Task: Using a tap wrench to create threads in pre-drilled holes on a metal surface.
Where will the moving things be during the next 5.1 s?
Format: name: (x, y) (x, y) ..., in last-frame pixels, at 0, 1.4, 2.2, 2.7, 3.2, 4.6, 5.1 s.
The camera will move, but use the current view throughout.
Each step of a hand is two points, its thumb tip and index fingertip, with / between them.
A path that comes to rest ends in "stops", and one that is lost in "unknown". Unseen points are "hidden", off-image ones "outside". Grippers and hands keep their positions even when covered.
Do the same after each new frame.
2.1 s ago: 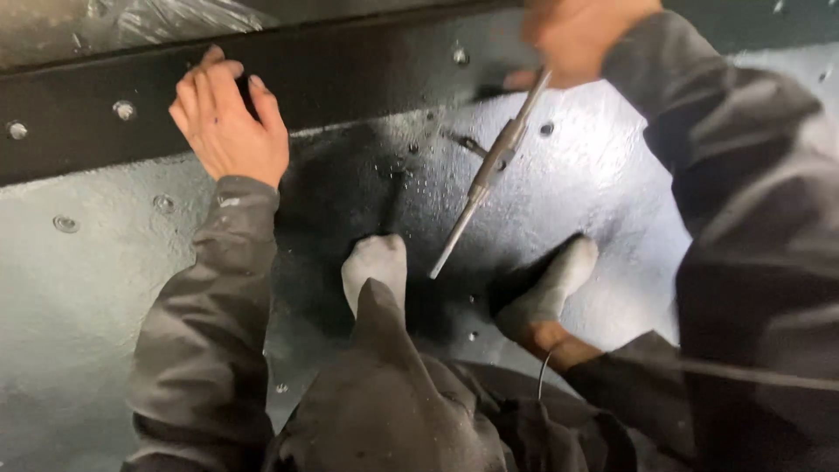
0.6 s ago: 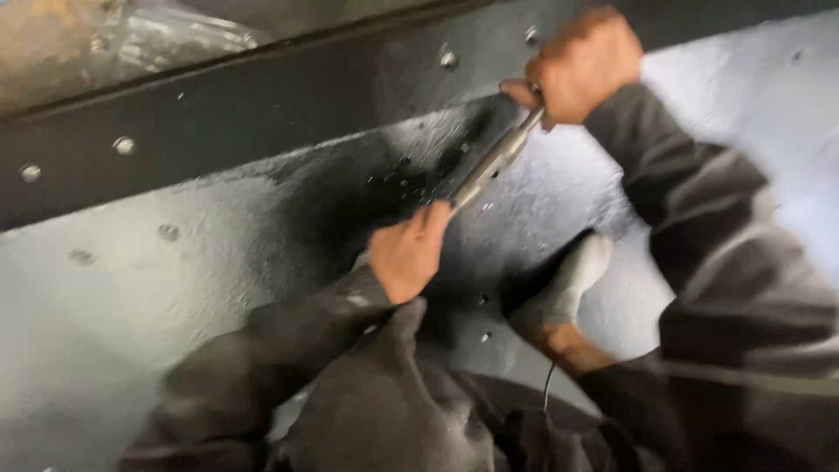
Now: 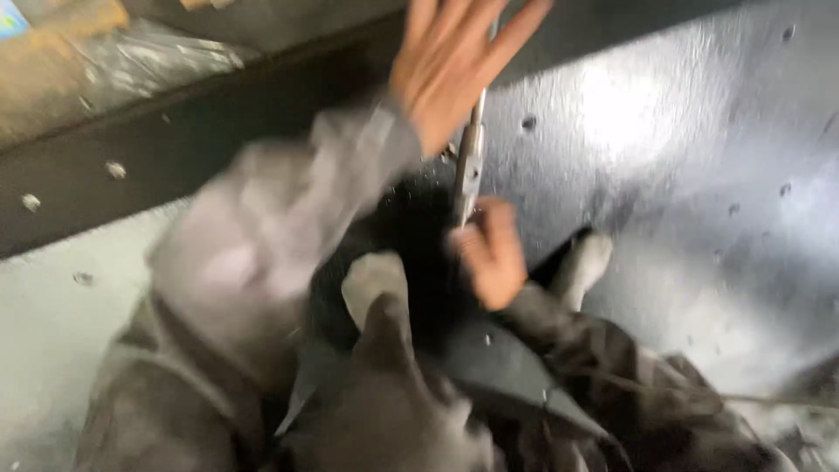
steel tap wrench with tap: (471, 164) (469, 175) (470, 182) (461, 175) hidden (479, 164) (465, 177)
left hand: (489, 66)/(518, 14) (466, 244)/(447, 218) (532, 74)/(547, 50) (391, 115)/(387, 89) (521, 296)/(510, 283) (501, 304)/(517, 294) (458, 123)/(432, 97)
right hand: (468, 229)/(480, 210) (500, 100)/(481, 64) (418, 241)/(430, 240) (509, 208)/(515, 208) (318, 67)/(335, 62) (387, 168)/(381, 147) (499, 279)/(515, 260)

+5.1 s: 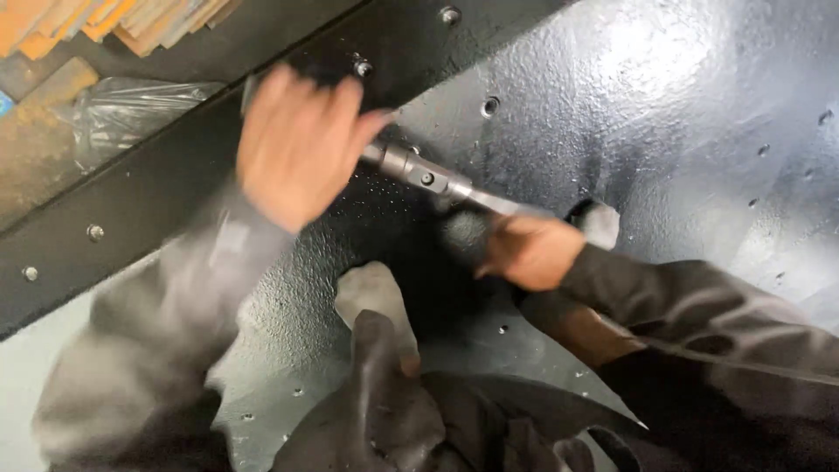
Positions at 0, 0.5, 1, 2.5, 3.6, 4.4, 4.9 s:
steel tap wrench with tap: (422, 174) (432, 173) (423, 178) (406, 178) (395, 164) (415, 181) (396, 176)
left hand: (386, 124)/(349, 102) (412, 361)/(428, 327) (171, 193)/(161, 187) (189, 194)/(171, 182) stops
right hand: (488, 270)/(504, 247) (359, 264)/(364, 250) (392, 141)/(453, 138) (421, 169)/(390, 152) (435, 171)/(430, 176) (434, 189)/(402, 145) (426, 185)/(405, 187)

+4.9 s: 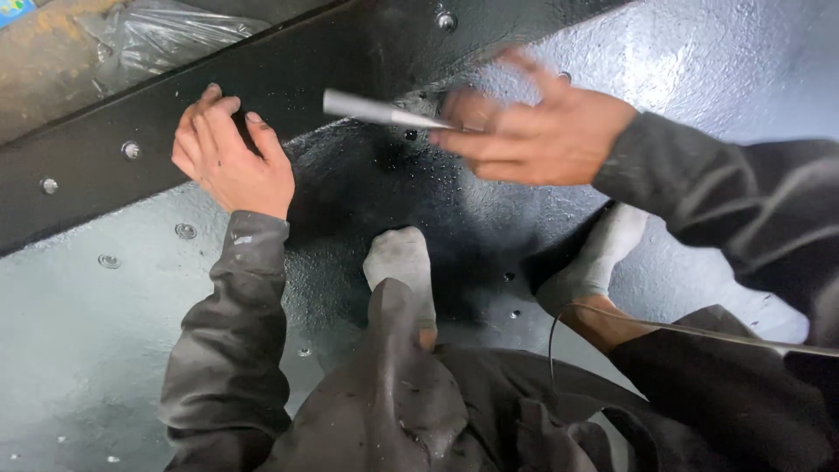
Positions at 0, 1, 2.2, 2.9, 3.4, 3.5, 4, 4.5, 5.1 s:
steel tap wrench with tap: (475, 131) (495, 159) (475, 116) (640, 159) (779, 273) (734, 248) (696, 197) (656, 146) (693, 124)
left hand: (253, 122)/(239, 104) (255, 120)/(240, 103) (258, 124)/(244, 107) (261, 125)/(244, 105) (469, 156)/(464, 135) (476, 151)/(473, 131) (500, 131)/(495, 114) (447, 148)/(438, 127) (595, 157)/(607, 148)
right hand: (503, 145)/(483, 143) (507, 135)/(504, 128) (518, 145)/(500, 146) (652, 127)/(592, 119) (756, 261)/(736, 234) (722, 244)/(711, 222) (658, 215)/(673, 182) (633, 174)/(631, 161) (659, 151)/(647, 143)

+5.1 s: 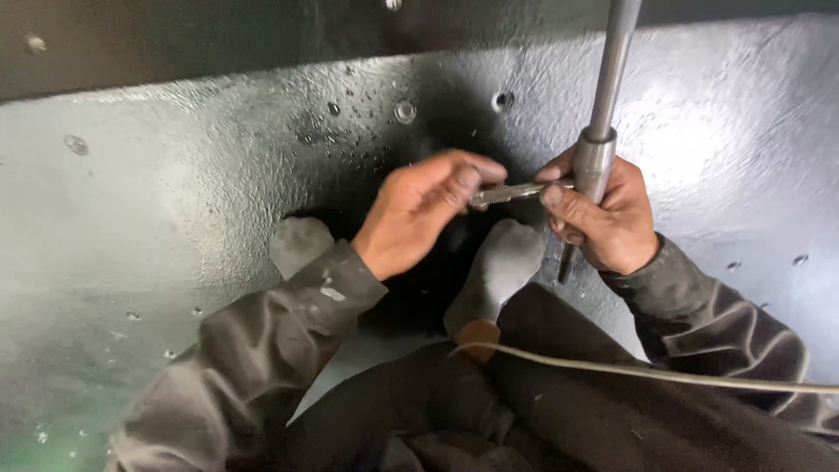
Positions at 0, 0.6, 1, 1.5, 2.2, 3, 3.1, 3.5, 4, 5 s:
steel tap wrench with tap: (591, 173) (662, 150) (653, 118) (653, 85) (673, 89) (540, 109) (537, 107) (527, 122) (533, 108) (518, 130)
left hand: (470, 178)/(493, 174) (493, 103)/(470, 112) (536, 133)/(528, 102) (530, 109)/(521, 49) (445, 33)/(420, 12) (425, 167)/(425, 143) (445, 175)/(446, 151) (489, 160)/(483, 127) (502, 118)/(503, 84) (211, 88)/(210, 119)
right hand: (552, 193)/(546, 182) (614, 164)/(605, 147) (613, 128)/(599, 116) (631, 92)/(605, 97) (636, 103)/(621, 116) (529, 126)/(535, 92) (527, 126)/(533, 94) (521, 132)/(527, 101) (501, 123)/(519, 104) (509, 72)/(520, 77)

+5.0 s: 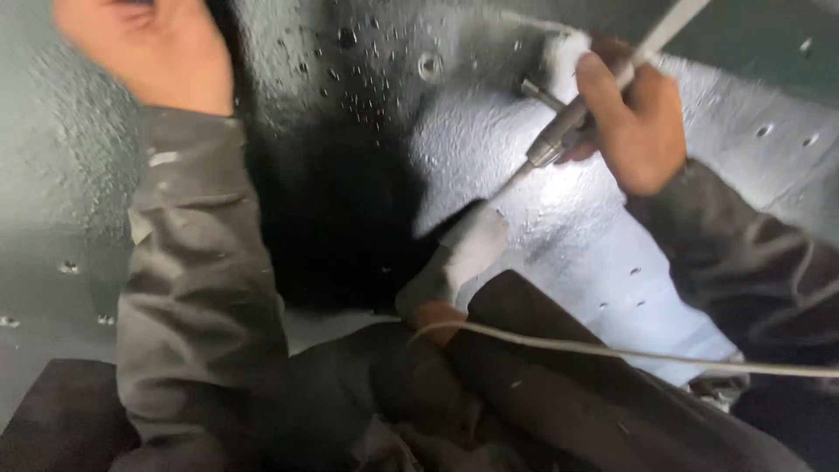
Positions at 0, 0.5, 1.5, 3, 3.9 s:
left hand: outside outside/(14, 22) outside outside outside
right hand: (589, 62)/(576, 69) (708, 135)/(723, 93) (456, 126)/(410, 91) (436, 223)/(446, 217) (741, 32)/(719, 42)

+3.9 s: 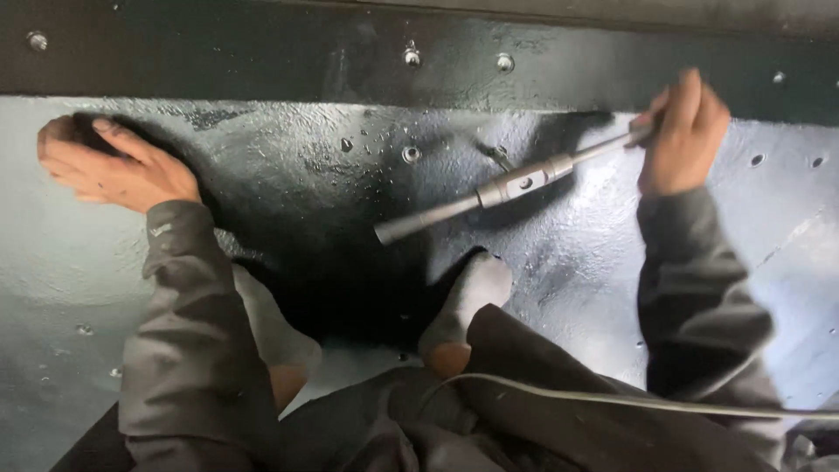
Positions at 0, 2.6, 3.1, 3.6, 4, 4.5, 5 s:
left hand: (101, 116)/(64, 114) (440, 199)/(435, 167) (506, 137)/(505, 92) (492, 228)/(477, 234) (496, 100)/(485, 76) (530, 236)/(515, 218) (446, 211)/(433, 210)
right hand: (680, 84)/(669, 92) (604, 118)/(628, 140) (573, 190)/(591, 155) (578, 65)/(602, 63) (535, 231)/(547, 228) (559, 108)/(554, 79) (559, 112)/(580, 125)

